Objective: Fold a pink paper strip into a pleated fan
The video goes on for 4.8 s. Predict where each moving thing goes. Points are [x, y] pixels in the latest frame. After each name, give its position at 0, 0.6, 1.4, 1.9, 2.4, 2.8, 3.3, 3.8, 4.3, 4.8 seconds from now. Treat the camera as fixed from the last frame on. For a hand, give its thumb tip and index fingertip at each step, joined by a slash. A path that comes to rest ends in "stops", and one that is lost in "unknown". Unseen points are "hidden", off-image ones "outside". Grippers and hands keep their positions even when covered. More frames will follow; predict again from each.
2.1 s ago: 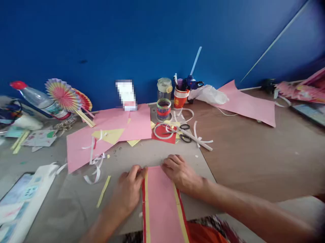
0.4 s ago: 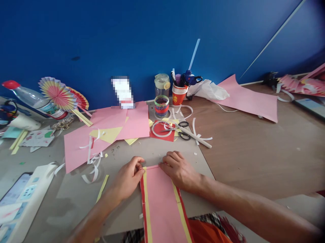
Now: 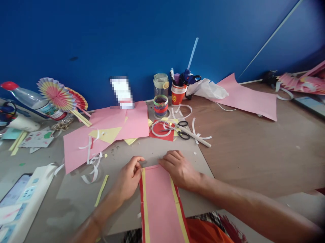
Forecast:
pink paper strip with red and yellow borders: [161, 205] [164, 199] [164, 197] [161, 200] [163, 200] [164, 197] [163, 198] [163, 196] [161, 192] [163, 190]
left hand: [141, 167]/[144, 161] [139, 166]/[140, 162] [155, 161]/[154, 167] [155, 163]/[153, 170] [156, 162]/[155, 169] [154, 162]/[154, 164] [147, 163]/[144, 168] [145, 162]/[145, 165] [142, 161]/[141, 166] [148, 158]/[146, 156]
right hand: [167, 165]/[159, 162] [168, 159]/[168, 162] [167, 157]/[168, 162] [167, 158]/[164, 161] [163, 160]/[165, 164] [164, 158]/[167, 164] [165, 157]/[167, 163] [166, 155]/[168, 161] [169, 151]/[162, 152] [166, 150]/[164, 154]

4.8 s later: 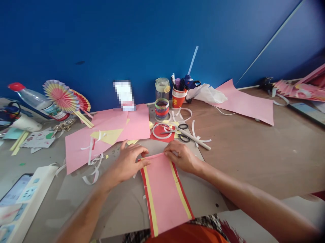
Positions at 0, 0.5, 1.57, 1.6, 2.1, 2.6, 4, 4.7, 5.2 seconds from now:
pink paper strip with red and yellow borders: [164, 191] [146, 137] [148, 149] stops
left hand: [149, 159]/[147, 158] [128, 165]/[137, 161] [149, 178]/[150, 182] [149, 177]/[150, 182] [149, 175]/[151, 179] [148, 174]/[150, 178] [145, 170]/[147, 175] [147, 173]/[141, 167] [148, 172]/[134, 149]
right hand: [167, 152]/[165, 156] [173, 150]/[162, 151] [159, 173]/[161, 177] [159, 174]/[161, 177] [162, 173]/[163, 176] [162, 170]/[165, 172] [161, 169]/[169, 165] [162, 171]/[162, 140] unknown

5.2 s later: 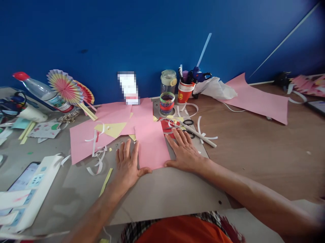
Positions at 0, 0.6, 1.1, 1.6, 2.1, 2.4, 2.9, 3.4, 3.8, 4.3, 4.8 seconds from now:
pink paper strip with red and yellow borders: [152, 144] [152, 145] [152, 145] [152, 144] [152, 143] [157, 164] [164, 212] [166, 201] stops
left hand: [151, 166]/[137, 143] [133, 173]/[142, 167] [145, 170]/[148, 171] [145, 167]/[148, 170] [145, 165]/[144, 160] [136, 167]/[143, 165] [142, 160]/[141, 162] [148, 164]/[148, 169] [151, 163]/[152, 165] [151, 163]/[152, 167] [147, 164]/[149, 168]

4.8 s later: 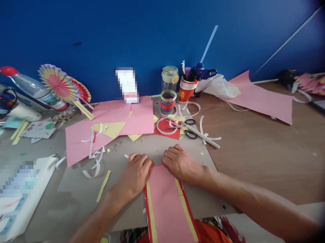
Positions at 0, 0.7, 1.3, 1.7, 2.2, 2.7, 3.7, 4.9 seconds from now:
pink paper strip with red and yellow borders: [167, 204] [165, 202] [164, 203] [164, 204] [165, 204] [165, 203] [165, 206] [177, 201]
left hand: [147, 166]/[149, 171] [148, 164]/[151, 169] [147, 169]/[151, 171] [149, 168]/[152, 173] [144, 180]/[154, 168] [142, 186]/[151, 172] [137, 179]/[149, 173] [155, 168]/[156, 168]
right hand: [167, 161]/[168, 165] [170, 161]/[169, 163] [168, 163]/[171, 167] [170, 166]/[171, 170] [173, 168]/[171, 172] [177, 173]/[175, 175] unknown

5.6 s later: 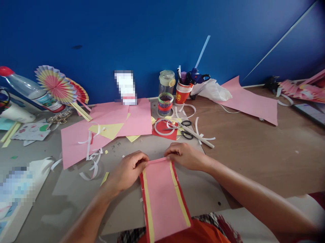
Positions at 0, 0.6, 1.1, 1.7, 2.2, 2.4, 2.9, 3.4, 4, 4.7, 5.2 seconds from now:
pink paper strip with red and yellow borders: [163, 196] [161, 192] [157, 190] [157, 195] [158, 193] [162, 194] [157, 194] [165, 194] [167, 193] [165, 193] [162, 194]
left hand: [147, 161]/[149, 164] [147, 162]/[152, 161] [145, 163]/[151, 163] [156, 166]/[157, 162] [149, 162]/[152, 166] [153, 163]/[156, 163] [151, 162]/[155, 165] [151, 161]/[156, 161] [153, 158]/[155, 157] [150, 157]/[154, 157] [149, 156]/[154, 157]
right hand: [169, 156]/[166, 159] [174, 157]/[174, 162] [172, 167]/[168, 157] [167, 164]/[169, 169] [165, 162]/[164, 161] [166, 160]/[168, 165] [161, 168]/[160, 162] [164, 162]/[162, 163] [161, 160]/[166, 167] [158, 157]/[166, 163] [159, 157]/[164, 163]

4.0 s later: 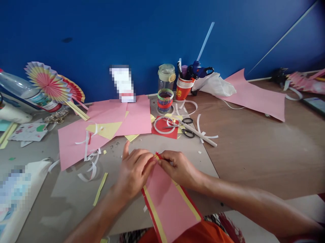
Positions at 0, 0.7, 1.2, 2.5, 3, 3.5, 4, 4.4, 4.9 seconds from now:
left hand: [152, 159]/[154, 158] [149, 158]/[153, 158] [148, 157]/[153, 158] [150, 161]/[157, 157] [149, 160]/[153, 160] [148, 160]/[150, 166] [148, 160]/[149, 168] [151, 162]/[154, 168] [148, 163]/[146, 169]
right hand: [160, 160]/[166, 168] [157, 158]/[166, 164] [159, 158]/[163, 164] [158, 153]/[162, 162] [160, 154]/[161, 161] [160, 154]/[164, 163] [159, 154]/[164, 161] [156, 161]/[155, 160] [159, 158]/[164, 161]

